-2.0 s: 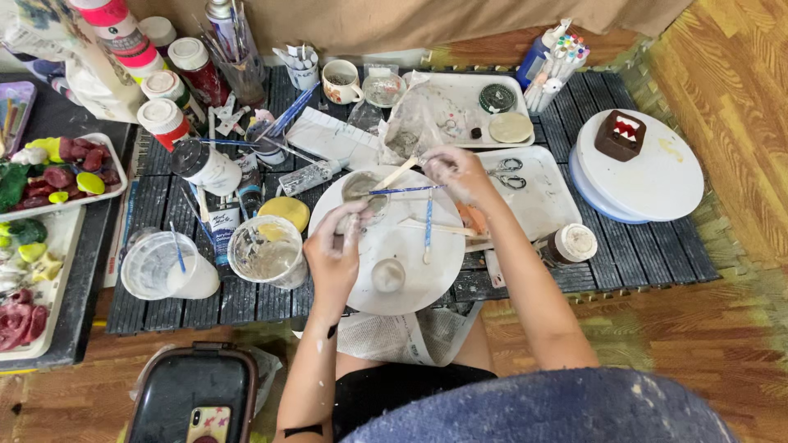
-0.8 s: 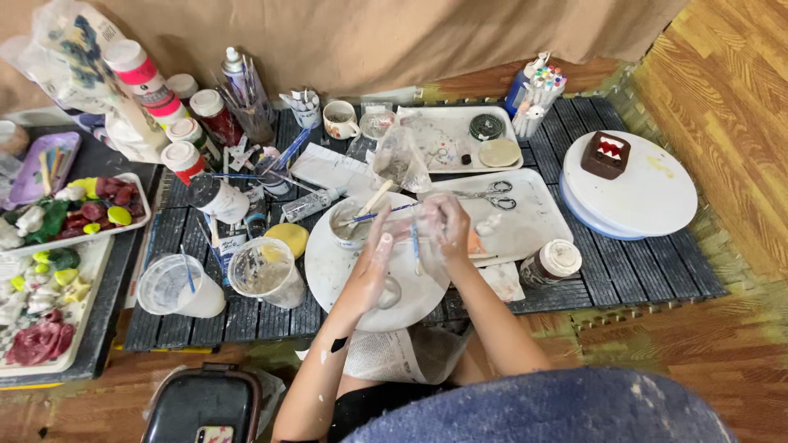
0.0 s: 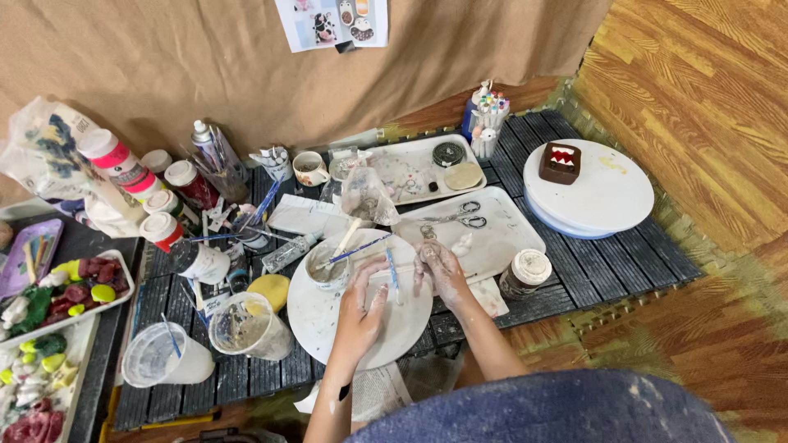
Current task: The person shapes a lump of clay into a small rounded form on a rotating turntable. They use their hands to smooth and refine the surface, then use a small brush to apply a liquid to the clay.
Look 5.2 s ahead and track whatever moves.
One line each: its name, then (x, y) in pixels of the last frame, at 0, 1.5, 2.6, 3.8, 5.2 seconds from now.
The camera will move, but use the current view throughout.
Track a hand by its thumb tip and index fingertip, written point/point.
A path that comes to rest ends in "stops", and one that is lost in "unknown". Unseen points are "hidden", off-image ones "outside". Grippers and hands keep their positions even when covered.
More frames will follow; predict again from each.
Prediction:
small gray clay piece: (427, 256) hidden hidden (407, 262) (423, 233)
left hand: (386, 289)/(388, 265) (383, 255)/(409, 236) (370, 238)/(382, 265) (390, 251)/(405, 245) (338, 313)/(338, 306)
right hand: (424, 247)/(415, 246) (404, 271)/(397, 262) (441, 233)/(429, 225) (452, 241)/(434, 248) (421, 237)/(423, 220)

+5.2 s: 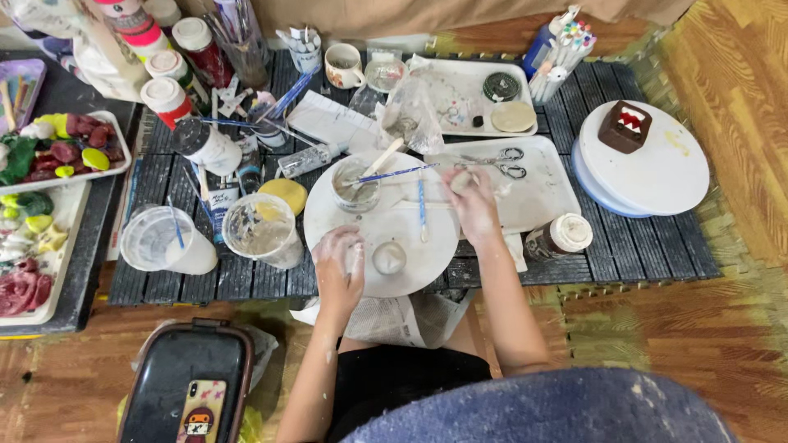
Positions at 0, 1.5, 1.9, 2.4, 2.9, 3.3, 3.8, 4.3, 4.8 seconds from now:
rounded gray clay lump: (389, 258) (368, 248) stops
left hand: (360, 249)/(361, 242) (369, 267)/(364, 251) (374, 265)/(366, 255) (378, 270)/(360, 250) (381, 271)/(362, 250) (378, 273)/(358, 247) (378, 273)/(360, 252) (385, 282)/(361, 257) (381, 277)/(370, 258)
right hand: (459, 185)/(466, 167) (379, 265)/(381, 245) (384, 261)/(383, 248) (383, 264)/(386, 242) (382, 265)/(387, 243) (381, 270)/(380, 247) (379, 280)/(380, 244) (386, 277)/(387, 244) (382, 267)/(387, 247)

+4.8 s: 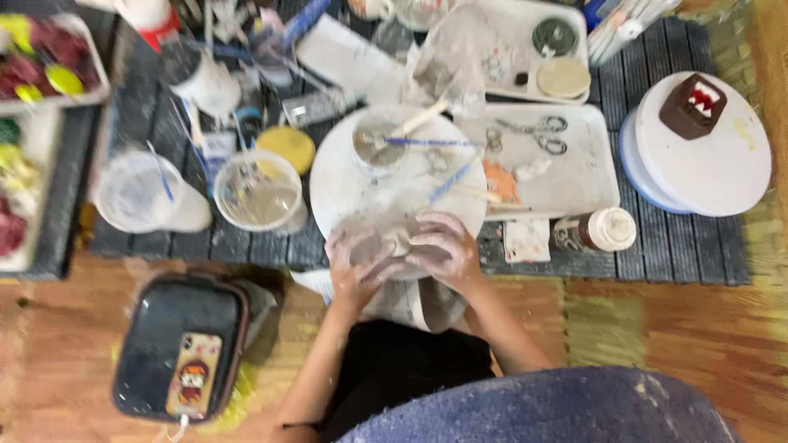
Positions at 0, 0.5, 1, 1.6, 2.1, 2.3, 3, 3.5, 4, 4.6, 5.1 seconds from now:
rounded gray clay lump: (395, 242) (391, 242) (394, 245) (391, 245) (391, 249) (390, 246) (483, 172) (487, 175) (483, 189) (479, 201) (471, 190)
left hand: (400, 266)/(391, 247) (387, 263)/(386, 254) (389, 267)/(389, 257) (385, 267)/(383, 255) (398, 274)/(381, 233) (398, 269)/(381, 227) (487, 200)/(489, 142) (493, 201)/(493, 145) (481, 210)/(498, 161) (492, 223)/(511, 175) (496, 203)/(484, 152)
right hand: (402, 256)/(411, 236) (404, 262)/(408, 242) (404, 264)/(409, 249) (403, 265)/(403, 244) (398, 264)/(402, 243) (397, 259)/(402, 240) (489, 194)/(511, 164) (484, 196)/(508, 157) (465, 207)/(481, 164) (459, 225)/(476, 176) (488, 184)/(470, 164)

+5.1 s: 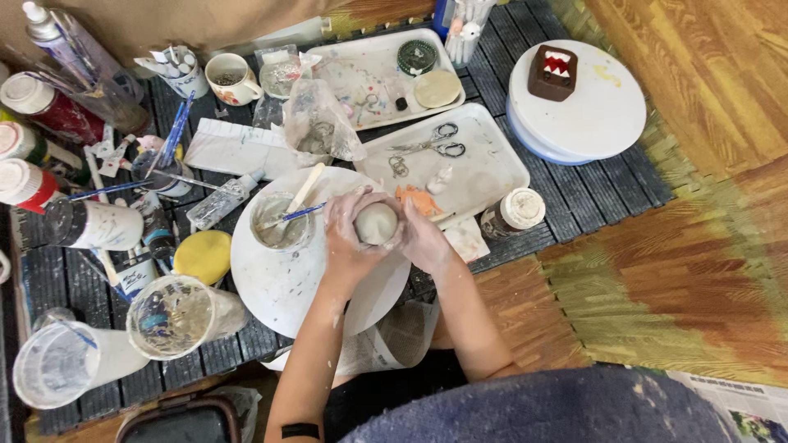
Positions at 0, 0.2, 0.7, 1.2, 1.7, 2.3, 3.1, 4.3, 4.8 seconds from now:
rounded gray clay lump: (377, 224) (385, 227) (390, 237) (400, 215) (397, 214) (397, 209) (392, 211) stops
left hand: (402, 227)/(364, 190) (407, 235)/(380, 192) (403, 250)/(390, 210) (410, 243)/(391, 204) (400, 237)/(384, 213) (397, 236)/(391, 221) (395, 238)/(384, 219) (390, 237)/(374, 199) (388, 237)/(381, 202)
right hand: (391, 211)/(371, 197) (400, 200)/(372, 201) (396, 192)/(374, 205) (405, 178)/(392, 193) (408, 174)/(384, 203) (408, 168)/(383, 185) (399, 172)/(380, 195) (399, 216)/(376, 193) (405, 194)/(381, 191)

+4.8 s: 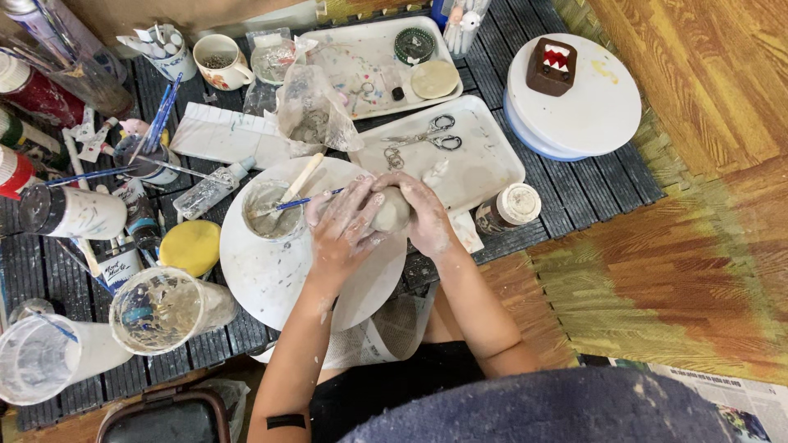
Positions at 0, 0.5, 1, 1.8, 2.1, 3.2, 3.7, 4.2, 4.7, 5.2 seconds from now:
rounded gray clay lump: (390, 210) (390, 214) (390, 213) (327, 261) (295, 281) (304, 280) stops
light blue sculpting tool: hidden hidden hidden (368, 227) (350, 242) (349, 219) stops
left hand: (385, 232)/(379, 196) (384, 235)/(381, 199) (389, 236)/(381, 198) (350, 275)/(312, 241) (323, 283)/(270, 270) (322, 302)/(295, 276) (323, 312)/(295, 277) (319, 308)/(293, 274) (326, 309)/(304, 283) (319, 301)/(304, 288)
right hand: (403, 189)/(378, 185) (399, 214)/(383, 191) (410, 191)/(387, 180) (402, 189)/(400, 181) (355, 212)/(356, 195) (346, 260)/(344, 241) (327, 300)/(308, 264) (327, 299)/(310, 263) (323, 299)/(306, 269) (322, 300)/(307, 277)

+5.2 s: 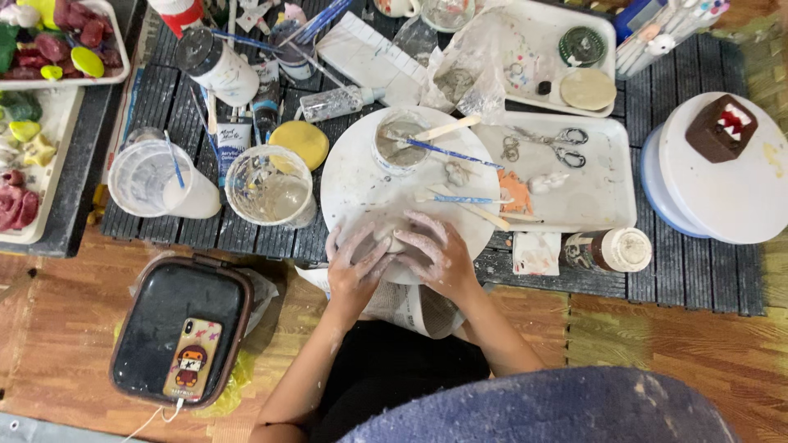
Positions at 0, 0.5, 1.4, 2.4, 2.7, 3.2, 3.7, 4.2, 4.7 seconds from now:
left hand: (391, 258)/(388, 240) (391, 255)/(380, 245) (399, 263)/(380, 224) (398, 262)/(380, 220) (398, 263)/(388, 234) (395, 261)/(372, 218) (393, 260)/(374, 218) (394, 259)/(380, 221) (391, 259)/(386, 231)
right hand: (396, 259)/(398, 232) (402, 255)/(405, 238) (399, 257)/(403, 226) (399, 262)/(412, 217) (401, 256)/(413, 213) (403, 263)/(394, 223) (400, 267)/(393, 228) (394, 265)/(395, 225) (400, 253)/(404, 226)

